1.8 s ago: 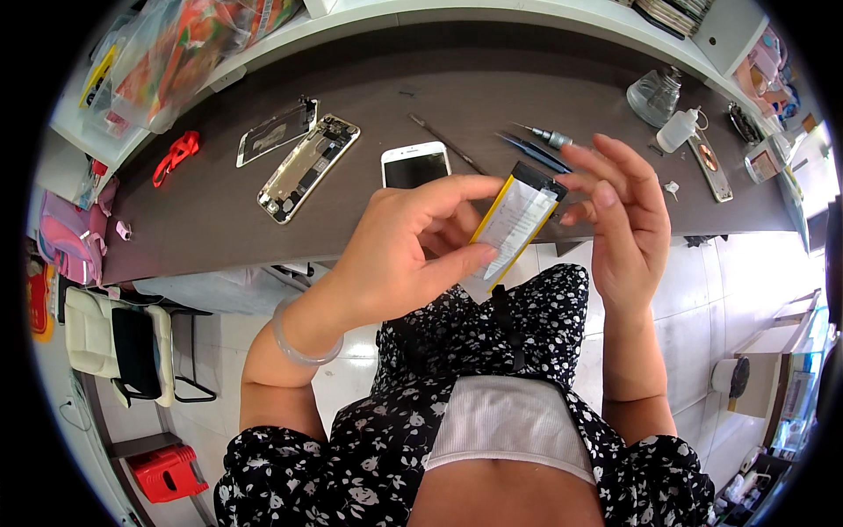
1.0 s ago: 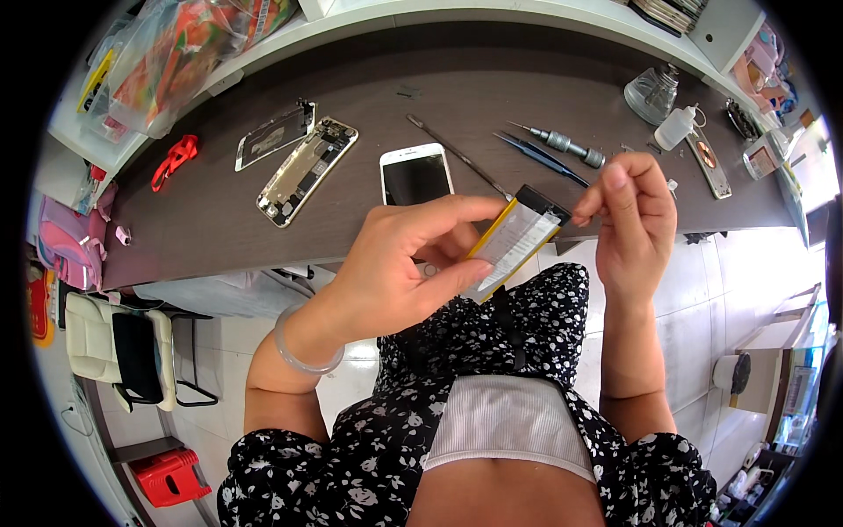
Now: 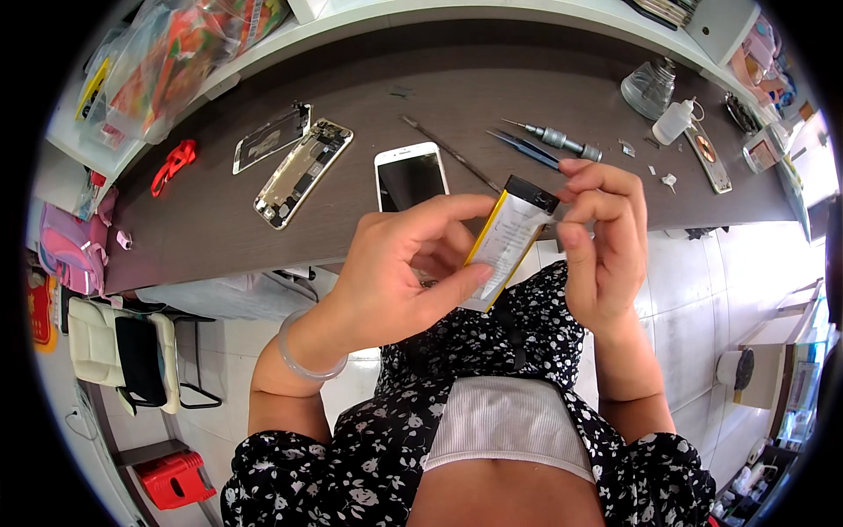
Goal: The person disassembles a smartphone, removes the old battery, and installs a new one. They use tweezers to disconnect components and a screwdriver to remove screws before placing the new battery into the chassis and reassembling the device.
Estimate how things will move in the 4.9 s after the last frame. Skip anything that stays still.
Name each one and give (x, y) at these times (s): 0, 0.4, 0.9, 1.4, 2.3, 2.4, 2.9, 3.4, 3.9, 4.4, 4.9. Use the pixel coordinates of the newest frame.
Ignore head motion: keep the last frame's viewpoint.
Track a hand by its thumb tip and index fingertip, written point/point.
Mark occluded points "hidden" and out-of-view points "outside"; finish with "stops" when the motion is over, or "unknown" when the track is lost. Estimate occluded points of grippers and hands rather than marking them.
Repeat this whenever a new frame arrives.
yellow-edged phone battery: (507, 242) (501, 243) (492, 241) (501, 246) (560, 216) (554, 221) (519, 283) (484, 279) (505, 285) (409, 210) (407, 206)
white and rose-gold smartphone: (414, 187) (414, 187) (414, 187) (414, 187) (414, 187) (414, 187) (419, 214) (439, 210) (425, 221) (401, 210) (386, 200)
left hand: (482, 274)/(496, 206) (481, 270)/(496, 205) (476, 262)/(480, 200) (478, 267)/(495, 207) (407, 301)/(421, 149) (408, 297)/(428, 162) (420, 273)/(425, 153) (439, 265)/(426, 156) (426, 168)/(429, 129) (429, 125)/(434, 125) (439, 150)/(434, 132)
right hand: (552, 217)/(567, 210) (636, 204)/(612, 206) (658, 163)/(673, 149) (533, 228)/(532, 182) (625, 188)/(615, 174) (616, 194)/(606, 181) (551, 253)/(548, 239) (511, 286)/(486, 258) (526, 273)/(519, 244) (473, 253)/(474, 249) (471, 261)/(460, 247)

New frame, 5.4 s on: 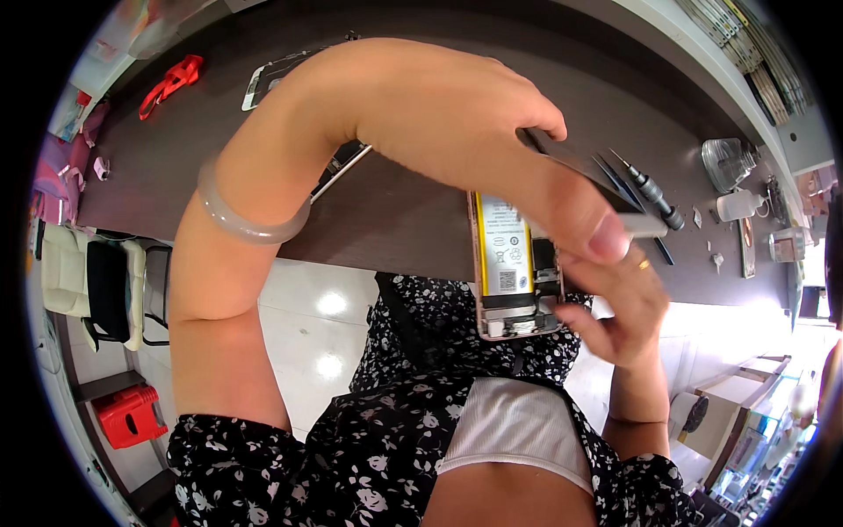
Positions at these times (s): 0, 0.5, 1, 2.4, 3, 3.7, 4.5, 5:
yellow-edged phone battery: (506, 246) (508, 252) (508, 252) (513, 217) (493, 187) (489, 182) (494, 193) (486, 193)
white and rose-gold smartphone: (518, 257) (521, 263) (522, 264) (532, 224) (506, 200) stops
gray precision screwdriver: (652, 192) (652, 192) (652, 192) (652, 192) (652, 192) (657, 158) (651, 138) (593, 170)
left hand: (557, 229)/(519, 136) (588, 261)/(475, 160) (528, 255)/(532, 127) (503, 237)/(549, 185) (497, 214)/(551, 97) (495, 212)/(546, 92) (497, 204)/(564, 85) (492, 202)/(566, 82)
right hand: (549, 310)/(567, 264) (537, 340)/(565, 277) (541, 336)/(575, 261) (574, 104)/(588, 92) (639, 221)/(645, 200) (658, 164)/(658, 140) (606, 139)/(592, 144) (542, 215)/(624, 102)

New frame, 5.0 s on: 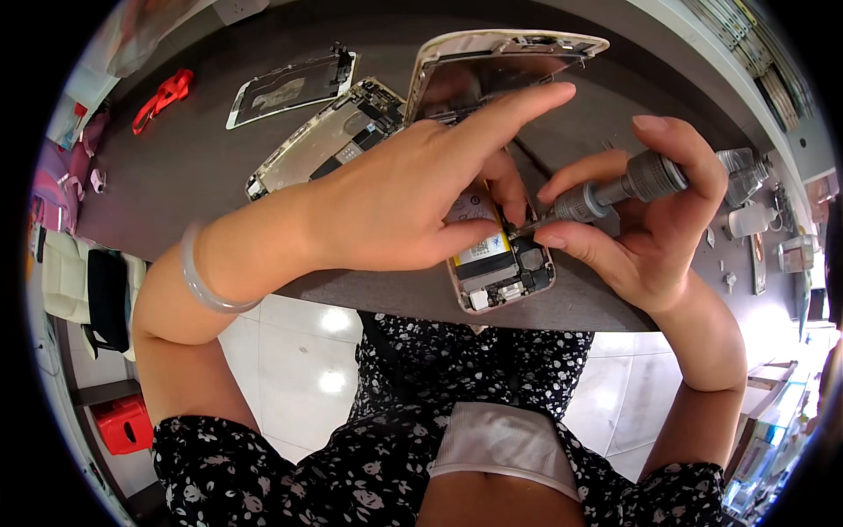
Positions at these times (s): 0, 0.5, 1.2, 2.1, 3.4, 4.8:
gray precision screwdriver: (603, 196) (580, 191) (548, 213) (579, 191) (594, 185) (579, 198)
right hand: (543, 247)/(640, 110) (534, 257)/(629, 112) (533, 253)/(621, 116) (580, 224)/(601, 84) (549, 232)/(611, 60) (553, 235)/(595, 88)

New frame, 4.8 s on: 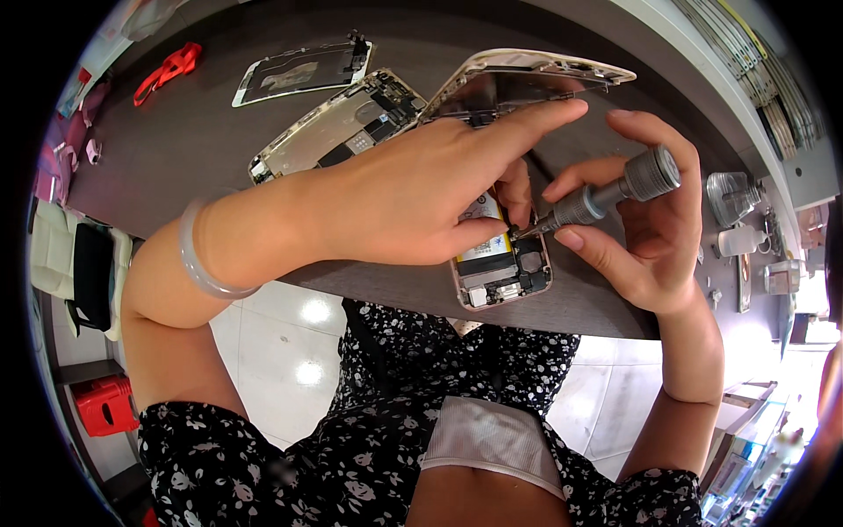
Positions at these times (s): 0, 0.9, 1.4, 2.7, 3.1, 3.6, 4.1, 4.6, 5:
gray precision screwdriver: (602, 199) (599, 198) (582, 197) (675, 107) (667, 105) (685, 102) (644, 171) (612, 180) (603, 182)
left hand: (492, 230)/(577, 109) (496, 223)/(587, 104) (493, 220)/(583, 109) (488, 231)/(565, 109) (484, 233)/(559, 110) (487, 233)/(564, 107) (495, 230)/(580, 112) stops
right hand: (558, 237)/(611, 102) (555, 241)/(651, 106) (567, 237)/(617, 137) (651, 111)/(657, 108) (645, 110)/(651, 110) (664, 108)/(664, 100) (611, 199)/(648, 84) (568, 211)/(645, 108) (555, 218)/(633, 114)

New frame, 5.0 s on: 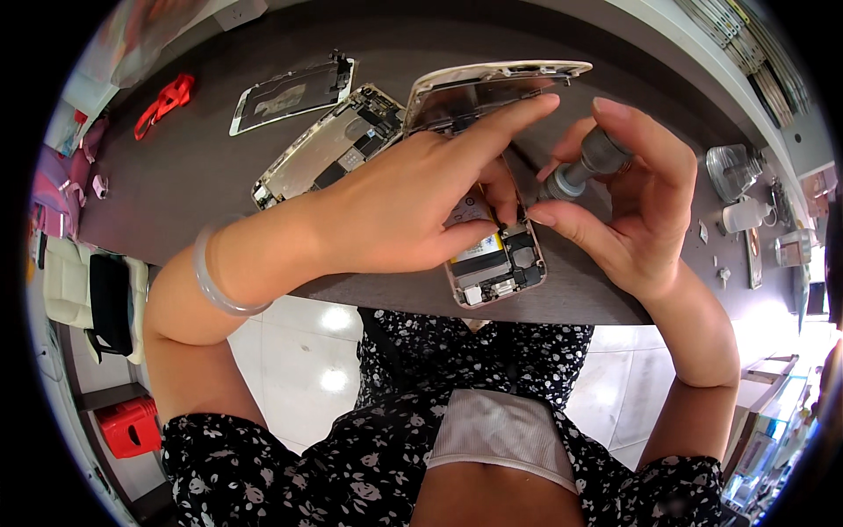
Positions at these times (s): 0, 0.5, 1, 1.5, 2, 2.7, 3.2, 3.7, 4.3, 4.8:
gray precision screwdriver: (580, 173) (570, 166) (573, 178) (575, 176) (574, 176) (630, 153) (608, 181) (604, 182) (649, 92) (649, 73)
left hand: (484, 231)/(548, 104) (479, 227)/(540, 110) (480, 234)/(533, 97) (481, 234)/(532, 96) (476, 224)/(550, 93) (478, 230)/(542, 98) (479, 232)/(545, 101) (479, 232)/(547, 102) (478, 232)/(542, 103) (476, 232)/(538, 103)
right hand: (539, 212)/(598, 101) (563, 212)/(585, 98) (573, 208)/(590, 93) (576, 204)/(590, 99) (574, 206)/(591, 93) (593, 198)/(673, 57) (566, 227)/(590, 164) (560, 221)/(578, 167) (624, 111)/(633, 86) (635, 79)/(626, 70)

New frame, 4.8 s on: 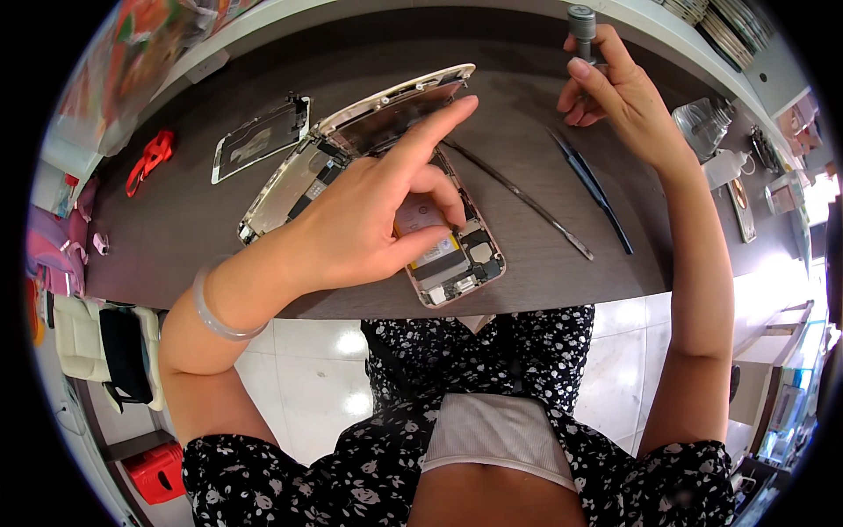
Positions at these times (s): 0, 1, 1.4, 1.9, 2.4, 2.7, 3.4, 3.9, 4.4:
gray precision screwdriver: (582, 47) (576, 57) (601, 38) (531, 235) (528, 222) (510, 208) (501, 204) (503, 209) (536, 179)
left hand: (437, 237)/(470, 106) (432, 238)/(462, 107) (436, 239)/(466, 107) (437, 238)/(475, 104) (441, 230)/(486, 99) (442, 229)/(484, 98) (445, 240)/(486, 105) (445, 237)/(491, 109) (444, 236)/(493, 111)
right hand: (566, 58)/(562, 50) (569, 70)/(575, 75) (594, 55)/(591, 47) (521, 227)/(499, 213) (518, 235)/(489, 219) (497, 228)/(485, 209) (484, 230)/(486, 211) (490, 237)/(489, 216) (514, 209)/(515, 191)

